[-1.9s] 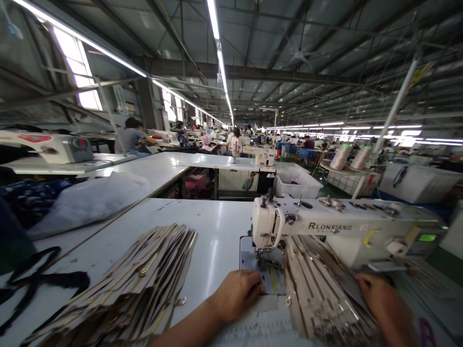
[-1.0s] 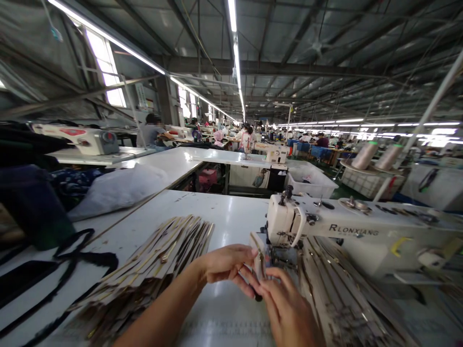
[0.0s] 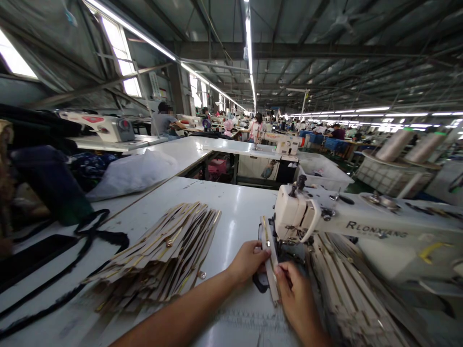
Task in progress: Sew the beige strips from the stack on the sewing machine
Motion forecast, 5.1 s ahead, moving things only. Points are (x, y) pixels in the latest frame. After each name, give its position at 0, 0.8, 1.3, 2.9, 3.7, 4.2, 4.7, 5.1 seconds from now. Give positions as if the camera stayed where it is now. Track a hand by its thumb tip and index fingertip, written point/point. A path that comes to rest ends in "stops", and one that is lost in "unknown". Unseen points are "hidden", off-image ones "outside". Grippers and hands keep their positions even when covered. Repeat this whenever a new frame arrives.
beige zipper strip: (271, 258) (254, 265) (270, 266) (276, 257) (277, 259) (277, 259) (285, 272) (284, 271)
left hand: (273, 248)/(269, 251) (254, 225)/(254, 232) (268, 261)/(272, 266) unknown
right hand: (278, 267)/(274, 274) (264, 286)/(266, 301) (282, 276)/(276, 277) (287, 275)/(278, 263) (287, 277)/(278, 271) (287, 275)/(278, 271) (288, 281)/(281, 276) (289, 288)/(283, 291)

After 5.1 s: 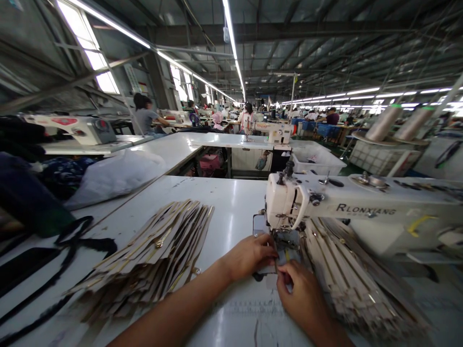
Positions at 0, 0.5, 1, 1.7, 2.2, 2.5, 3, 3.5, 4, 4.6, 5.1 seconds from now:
beige zipper strip: (279, 258) (279, 258) (276, 252) (271, 243) (265, 233) (255, 222) (249, 233) (279, 266) (271, 263) (273, 265) (277, 271)
left hand: (274, 263)/(278, 259) (275, 259)/(277, 260) (274, 252)/(276, 246) (272, 254)/(274, 234) (271, 254)/(272, 233) (256, 253)/(263, 233) (258, 272)/(257, 276) (285, 259)/(276, 244) (270, 255)/(278, 255) (273, 260)/(277, 258) (273, 260)/(279, 258)
right hand: (284, 274)/(279, 278) (284, 271)/(278, 272) (281, 262)/(275, 250) (280, 262)/(273, 250) (278, 264)/(272, 254) (278, 260)/(272, 252) (278, 260)/(271, 253) (287, 254)/(277, 247) (281, 260)/(274, 258) stops

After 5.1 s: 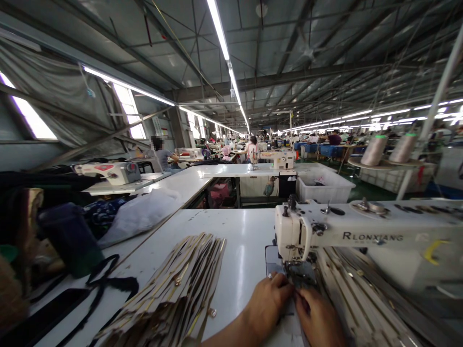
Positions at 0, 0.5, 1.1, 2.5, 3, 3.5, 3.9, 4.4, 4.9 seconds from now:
beige zipper strip: (295, 310) (296, 314) (295, 314) (295, 314) (297, 319) (302, 337) (302, 332) (302, 329) (298, 325)
left hand: (290, 297)/(296, 294) (290, 295)/(297, 289) (291, 293)/(295, 295) (291, 285)/(293, 288) (289, 288)/(292, 286) (292, 288)/(298, 284) (292, 288)/(298, 287) (292, 289)/(293, 291) (289, 290)/(288, 293)
right hand: (300, 295)/(292, 294) (302, 297)/(293, 296) (302, 298)/(292, 296) (300, 297)/(289, 286) (300, 296)/(290, 283) (299, 296)/(291, 292) (308, 316)/(297, 308) (310, 318)/(295, 312) (301, 292)/(290, 296)

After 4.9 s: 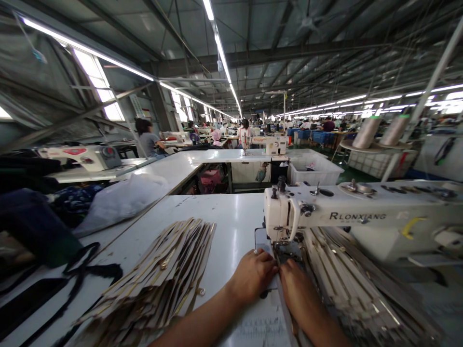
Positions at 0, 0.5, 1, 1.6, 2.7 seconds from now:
beige zipper strip: (283, 299) (281, 300) (275, 284) (270, 270) (185, 257)
left hand: (276, 269)/(275, 271) (275, 268)/(275, 272) (273, 272)/(271, 275) (269, 293)/(270, 267) (192, 258)/(197, 259)
right hand: (287, 270)/(277, 273) (285, 266)/(277, 262) (282, 269)/(275, 263) (274, 276)/(264, 264) (278, 272)/(267, 265)

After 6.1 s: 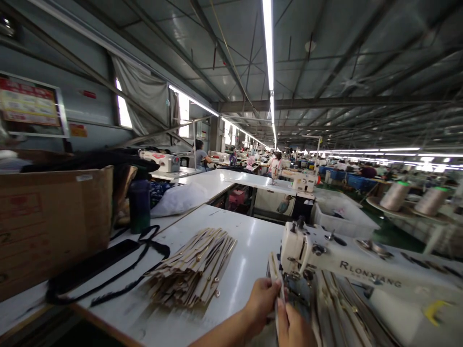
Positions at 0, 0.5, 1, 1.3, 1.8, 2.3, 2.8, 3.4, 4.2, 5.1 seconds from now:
beige zipper strip: (277, 289) (270, 290) (276, 288) (278, 295) (281, 295) (283, 301) (281, 303) (280, 297) (284, 292) (286, 293)
left hand: (285, 274)/(282, 292) (275, 253)/(273, 265) (273, 253)/(272, 257) (270, 265)/(268, 254) (284, 288)/(285, 290) (282, 288)/(286, 290) (278, 292)/(286, 296) (279, 289)/(282, 289) (286, 279)/(283, 286) (284, 287)/(285, 286)

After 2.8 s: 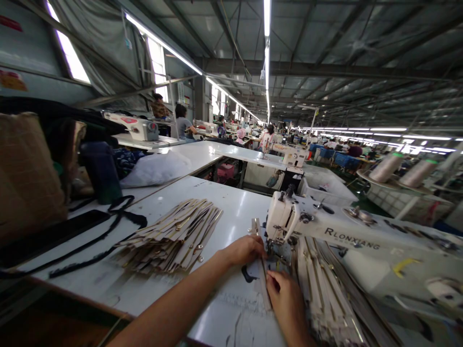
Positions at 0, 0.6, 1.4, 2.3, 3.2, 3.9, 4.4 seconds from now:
beige zipper strip: (263, 266) (262, 261) (266, 256) stops
left hand: (260, 257)/(268, 260) (261, 254)/(265, 254) (268, 245)/(265, 251) (266, 252)/(268, 251) (266, 251)/(268, 248) (261, 268)/(269, 265) (262, 267)/(269, 266)
right hand: (272, 277)/(265, 274) (273, 274)/(264, 269) (274, 268)/(268, 259) (273, 273)/(267, 264) (273, 272)/(267, 264) (270, 278)/(268, 282) (271, 278)/(268, 282)

